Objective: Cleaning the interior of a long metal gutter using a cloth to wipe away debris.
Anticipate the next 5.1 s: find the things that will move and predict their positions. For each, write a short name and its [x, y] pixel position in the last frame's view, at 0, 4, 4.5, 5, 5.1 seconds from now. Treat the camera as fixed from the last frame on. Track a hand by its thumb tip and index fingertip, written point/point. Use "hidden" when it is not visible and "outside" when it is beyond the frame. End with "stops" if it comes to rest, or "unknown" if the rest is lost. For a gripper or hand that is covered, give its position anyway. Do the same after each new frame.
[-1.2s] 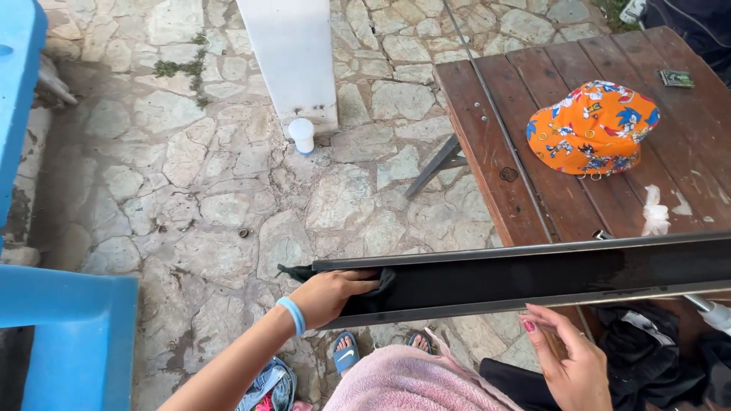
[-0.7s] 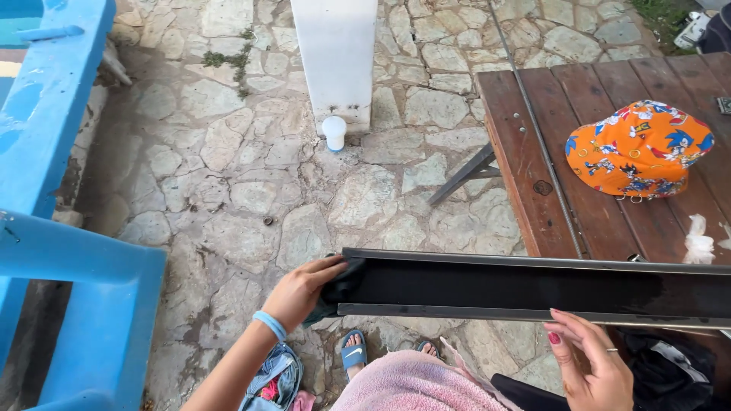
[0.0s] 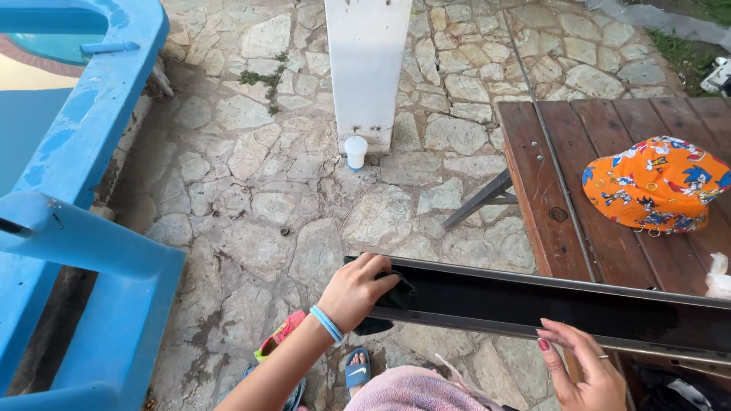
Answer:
dark green cloth: [386, 299] hidden hidden [357, 346] [349, 348]
dark sandpaper sheet: hidden outside outside [585, 322] [553, 297]
right hand: [544, 340]/[542, 324] outside outside [655, 351]/[665, 321] [588, 309]/[579, 309]

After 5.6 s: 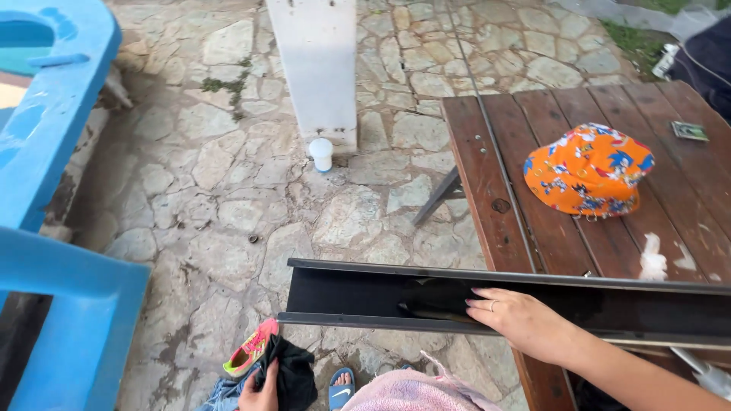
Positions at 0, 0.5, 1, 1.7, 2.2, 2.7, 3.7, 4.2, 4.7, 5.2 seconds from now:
dark green cloth: [290, 371] [272, 302] [271, 297] [271, 302] [269, 302] [266, 301] [266, 299] [263, 303] stops
dark sandpaper sheet: [443, 299] [415, 295] [408, 294] [327, 288] [311, 282] [320, 277] [314, 279] [321, 278] [331, 285] [359, 290]
left hand: [276, 359]/[266, 373] [269, 305]/[256, 301] [276, 301]/[259, 298] [273, 298]/[260, 302] [273, 300]/[262, 301] [274, 299]/[266, 300] [281, 295]/[266, 298] [275, 300]/[263, 298] [276, 303]/[255, 304] [277, 305]/[261, 303]
right hand: [512, 317]/[467, 310] [444, 309]/[415, 295] [435, 316]/[409, 294] [336, 305]/[308, 298] [315, 307]/[290, 291] [340, 289]/[300, 288] [326, 299]/[300, 287] [342, 285]/[300, 288] [359, 294]/[315, 293] [386, 311]/[345, 298]

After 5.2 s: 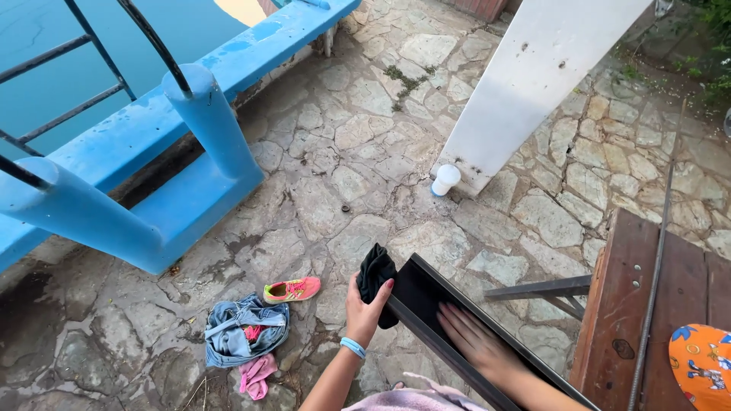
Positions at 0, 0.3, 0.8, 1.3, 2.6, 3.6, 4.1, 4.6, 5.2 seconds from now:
dark sandpaper sheet: [452, 320] [417, 283] [414, 280] [417, 281] [432, 301] [471, 333] [450, 310] [423, 280] [431, 289]
right hand: [464, 356]/[438, 318] [422, 300]/[400, 278] [412, 297]/[397, 276] [426, 302]/[398, 275] [445, 329]/[415, 298] [492, 366]/[456, 331] [474, 343]/[439, 308] [457, 302]/[411, 272] [471, 320]/[425, 286]

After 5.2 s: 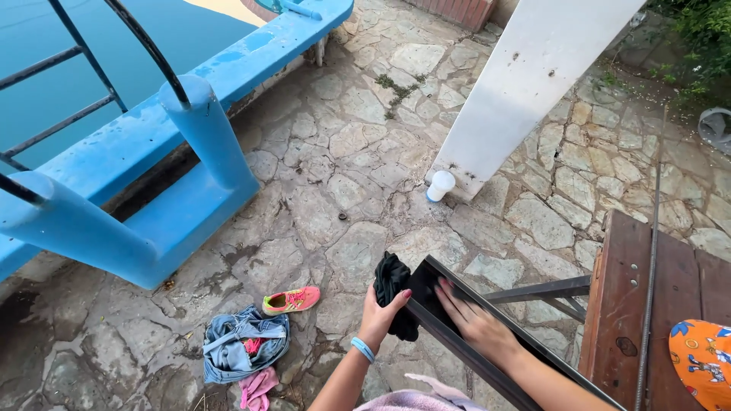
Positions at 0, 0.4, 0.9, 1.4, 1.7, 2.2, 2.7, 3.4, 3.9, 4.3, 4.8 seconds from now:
dark sandpaper sheet: [443, 295] [450, 297] [455, 306] [463, 313] [442, 294] [439, 298] [434, 292] [445, 298] [431, 288] [416, 273] [432, 285]
right hand: [484, 324]/[439, 292] [490, 323]/[444, 293] [493, 334]/[448, 302] [491, 341]/[456, 309] [475, 319]/[432, 288] [441, 326]/[422, 295] [446, 313]/[418, 288] [480, 331]/[431, 294] [422, 319]/[413, 283] [403, 296]/[394, 266] [429, 307]/[412, 279]

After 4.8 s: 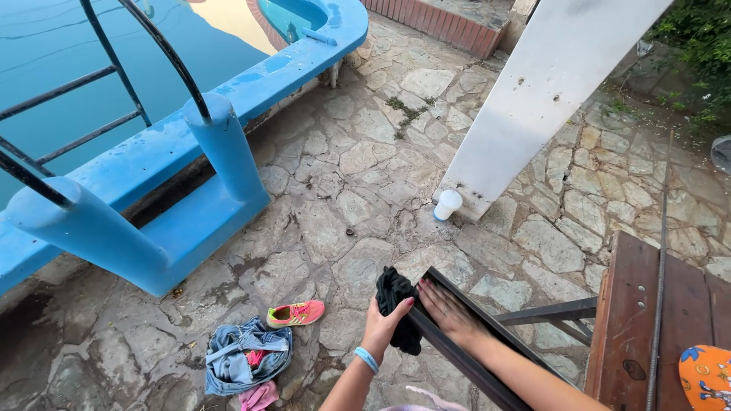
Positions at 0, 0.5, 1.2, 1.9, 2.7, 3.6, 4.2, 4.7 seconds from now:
dark sandpaper sheet: [435, 297] [440, 297] [465, 319] [465, 316] [475, 338] [461, 332] [454, 329] [433, 306]
left hand: [410, 297]/[386, 288] [412, 296]/[377, 289] [412, 298]/[391, 285] [409, 297]/[388, 287] [408, 301]/[390, 292] [405, 302]/[387, 294] [405, 300]/[388, 293] [404, 299]/[373, 300]
right hand: [432, 320]/[416, 290] [453, 323]/[424, 293] [483, 345]/[441, 306] [456, 346]/[451, 307] [483, 365]/[460, 329] [493, 365]/[448, 326] [462, 351]/[437, 325] [442, 326]/[416, 303]

